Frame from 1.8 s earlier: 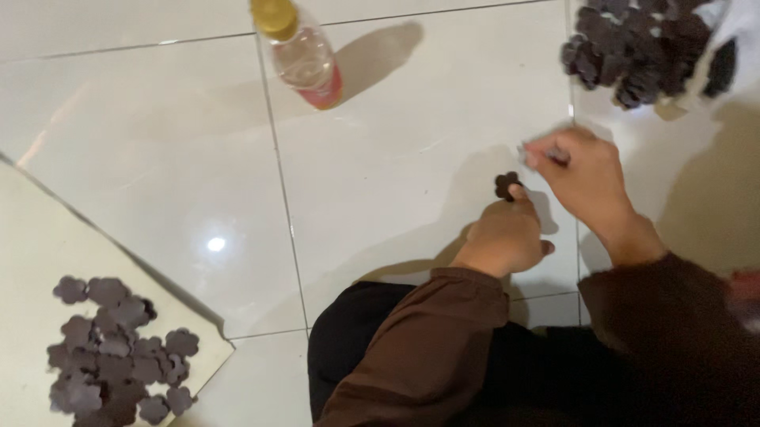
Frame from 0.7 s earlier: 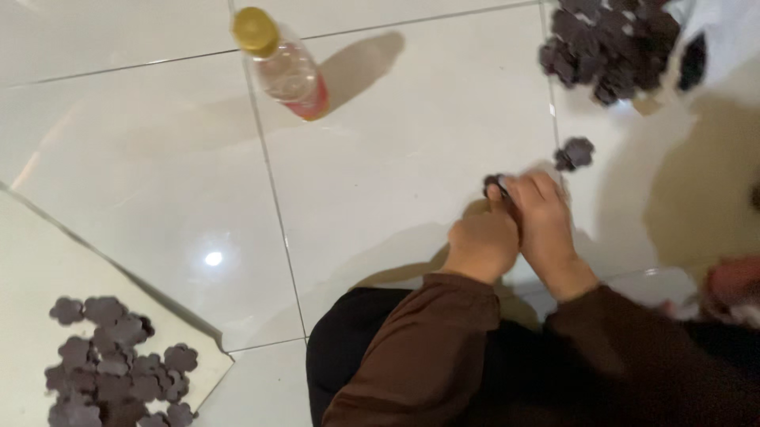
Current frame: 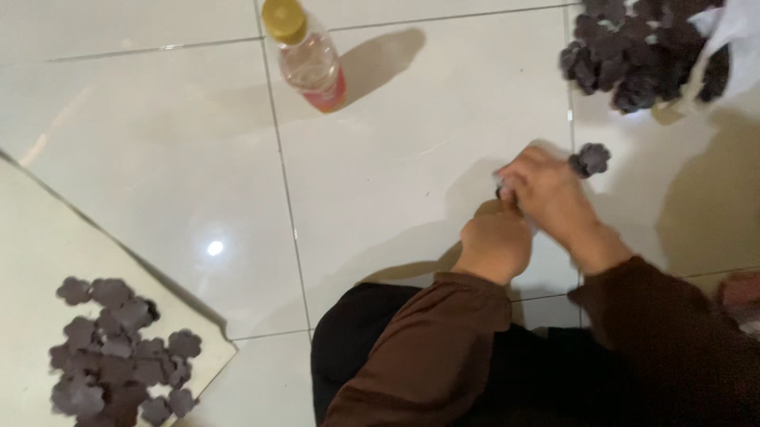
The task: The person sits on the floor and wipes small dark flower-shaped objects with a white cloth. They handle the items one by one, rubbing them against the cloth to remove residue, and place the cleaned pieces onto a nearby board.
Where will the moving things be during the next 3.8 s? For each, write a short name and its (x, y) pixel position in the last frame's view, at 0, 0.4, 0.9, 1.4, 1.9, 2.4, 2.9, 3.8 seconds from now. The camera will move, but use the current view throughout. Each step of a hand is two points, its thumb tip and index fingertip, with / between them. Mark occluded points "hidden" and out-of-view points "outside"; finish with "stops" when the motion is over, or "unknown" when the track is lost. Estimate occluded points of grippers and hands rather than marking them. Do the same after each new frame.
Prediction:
white cloth: (501, 181) (505, 176) (515, 193) (514, 187) (553, 193) (554, 174) (514, 186) (556, 165)
left hand: (515, 235)/(500, 193) (510, 236)/(500, 189) (505, 241)/(496, 189) (507, 219)/(498, 177) (497, 184)/(488, 183) (498, 196)/(491, 182) (494, 198)/(486, 190) (506, 206)/(498, 178)
right hand: (506, 176)/(501, 176) (512, 177)/(510, 176) (515, 191)/(522, 189) (520, 193)/(522, 192) (551, 198)/(549, 190) (555, 178)/(557, 169) (513, 188)/(517, 181) (558, 162)/(561, 158)

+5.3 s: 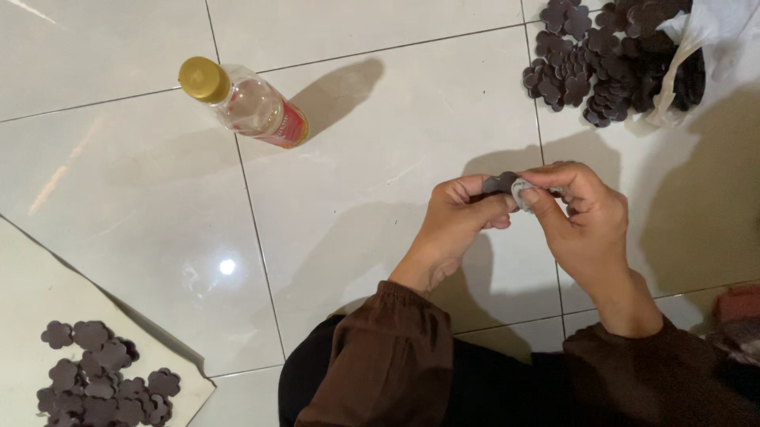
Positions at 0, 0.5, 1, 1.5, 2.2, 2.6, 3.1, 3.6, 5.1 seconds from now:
dark brown flower-shaped piece: (501, 184) (504, 189) (510, 191) (520, 192) (528, 205) (518, 198) (485, 205) stops
white cloth: (521, 192) (523, 190) (532, 205) (545, 195) (559, 186) (539, 208) (549, 188) (524, 188) (494, 200)
left hand: (509, 200)/(515, 193) (516, 203)/(524, 196) (518, 208)/(527, 196) (527, 208)/(535, 204) (536, 223)/(547, 189) (528, 212)/(535, 195) (497, 215)/(485, 192) (470, 219)/(491, 180) (479, 261)/(473, 211)
right hand: (524, 193)/(526, 180) (524, 191)/(532, 184) (539, 194)/(541, 188) (548, 179)/(557, 180) (552, 178)/(563, 177) (543, 196)/(552, 192) (547, 171)/(553, 168) (524, 188)/(522, 172) (495, 199)/(500, 197)

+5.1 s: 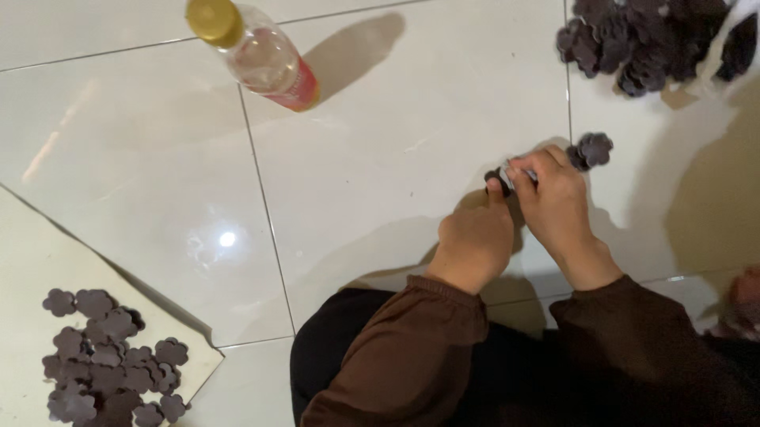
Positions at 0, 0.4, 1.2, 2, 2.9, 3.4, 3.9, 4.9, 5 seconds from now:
white cloth: (511, 174) (508, 179) (501, 179) (501, 183) (507, 172) (516, 174) (545, 188) (532, 176) (521, 173)
left hand: (490, 237)/(486, 186) (506, 234)/(489, 185) (513, 250)/(500, 206) (508, 269)/(507, 235) (519, 248)/(509, 205) (515, 253)/(511, 234) (527, 262)/(504, 224) (513, 260)/(491, 203) (515, 260)/(490, 201)
right hand: (511, 174)/(516, 172) (510, 175)/(517, 173) (506, 173)/(501, 167) (495, 183)/(493, 180) (502, 167)/(508, 163) (514, 170)/(519, 167) (536, 187)/(538, 185) (524, 180)/(524, 180) (519, 172)/(521, 168)

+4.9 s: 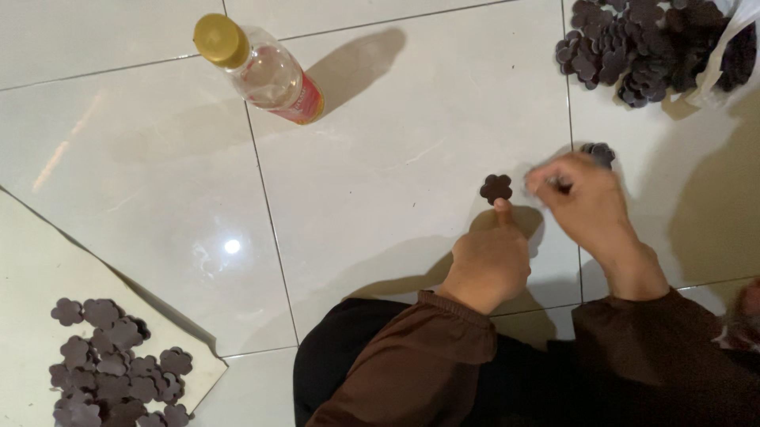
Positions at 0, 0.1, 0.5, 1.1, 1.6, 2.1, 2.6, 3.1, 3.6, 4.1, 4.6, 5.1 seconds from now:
dark brown flower-shaped piece: (496, 189) (497, 189) (495, 190) (493, 189) (499, 190) (500, 186) (499, 191) (493, 188) (496, 201) (490, 202) (496, 193) (514, 210)
white cloth: (534, 185) (523, 182) (520, 204) (517, 201) (512, 189) (513, 191) (514, 193) (537, 184) (528, 207) (499, 195) (543, 167) (622, 257)
left hand: (516, 269)/(494, 212) (519, 269)/(492, 209) (518, 266)/(493, 202) (529, 265)/(496, 200) (490, 183)/(479, 178) (485, 184)/(484, 184) (480, 181)/(476, 187) (467, 179)/(466, 182) (487, 209)/(479, 201) (500, 272)/(486, 219) (485, 196)/(477, 171) (528, 211)/(527, 196)
right hand: (526, 189)/(526, 189) (521, 181)/(523, 177) (518, 201)/(522, 204) (519, 198)/(521, 199) (514, 190)/(518, 188) (506, 216)/(505, 200) (507, 198)/(508, 185) (527, 196)/(525, 185) (527, 205)/(518, 193) (497, 192)/(497, 181) (558, 158)/(562, 157) (638, 251)/(641, 239)

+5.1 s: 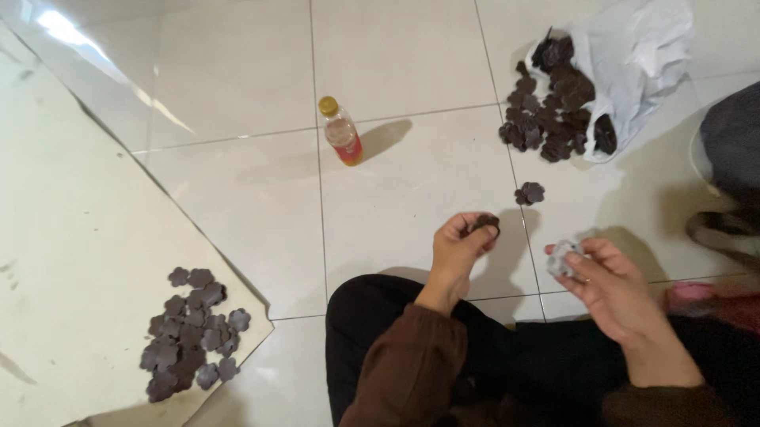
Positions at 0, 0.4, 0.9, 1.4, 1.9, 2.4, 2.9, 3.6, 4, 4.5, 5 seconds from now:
dark brown flower-shaped piece: (484, 227) (538, 313) hidden hidden hidden hidden hidden hidden hidden (506, 417) hidden
white cloth: (564, 260) (586, 321) (525, 340) (523, 337) (539, 355) (552, 368) (545, 382) (548, 410) (537, 389) (539, 402) (534, 400)
left hand: (493, 226)/(492, 217) (524, 312)/(548, 283) (516, 392)/(528, 334) (508, 406)/(521, 343) (518, 420)/(542, 376) outside/(550, 394) outside/(548, 406) outside/(545, 412) outside/(544, 417) outside/(528, 397) outside/(527, 415)
right hand: (573, 254)/(574, 245) (599, 321)/(599, 301) (517, 340)/(508, 312) (510, 343)/(499, 311) (525, 355)/(514, 327) (532, 370)/(522, 338) (519, 375)/(516, 351) (521, 395)/(511, 369) (512, 371)/(509, 357) (527, 380)/(507, 352) (520, 378)/(510, 352)

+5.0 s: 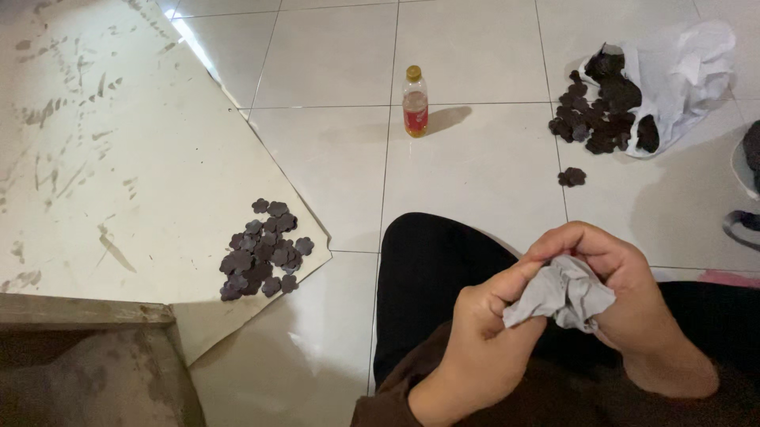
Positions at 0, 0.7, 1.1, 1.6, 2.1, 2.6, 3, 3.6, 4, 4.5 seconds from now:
dark brown flower-shaped piece: hidden hidden hidden hidden hidden (547, 266) (537, 262) (525, 256) (532, 254) (520, 254)
white cloth: (562, 295) (544, 290) (551, 291) (557, 289) (565, 301) (564, 292) (551, 276) (540, 282) (542, 279) (532, 280)
left hand: (543, 310)/(558, 271) (545, 312)/(548, 319) (561, 307)/(567, 306) (558, 299)/(574, 288) (546, 307)/(567, 280) (538, 303)/(557, 264) (540, 292)/(560, 265) (524, 292)/(541, 256) (527, 294)/(545, 277) (512, 291)/(536, 258)
right hand: (552, 276)/(545, 258) (533, 275)/(543, 263) (541, 273)/(554, 267) (554, 275)/(556, 261) (555, 288)/(551, 264) (550, 279)/(538, 254) (536, 267)/(533, 246) (527, 276)/(516, 245) (524, 263)/(521, 249) (528, 272)/(512, 244)

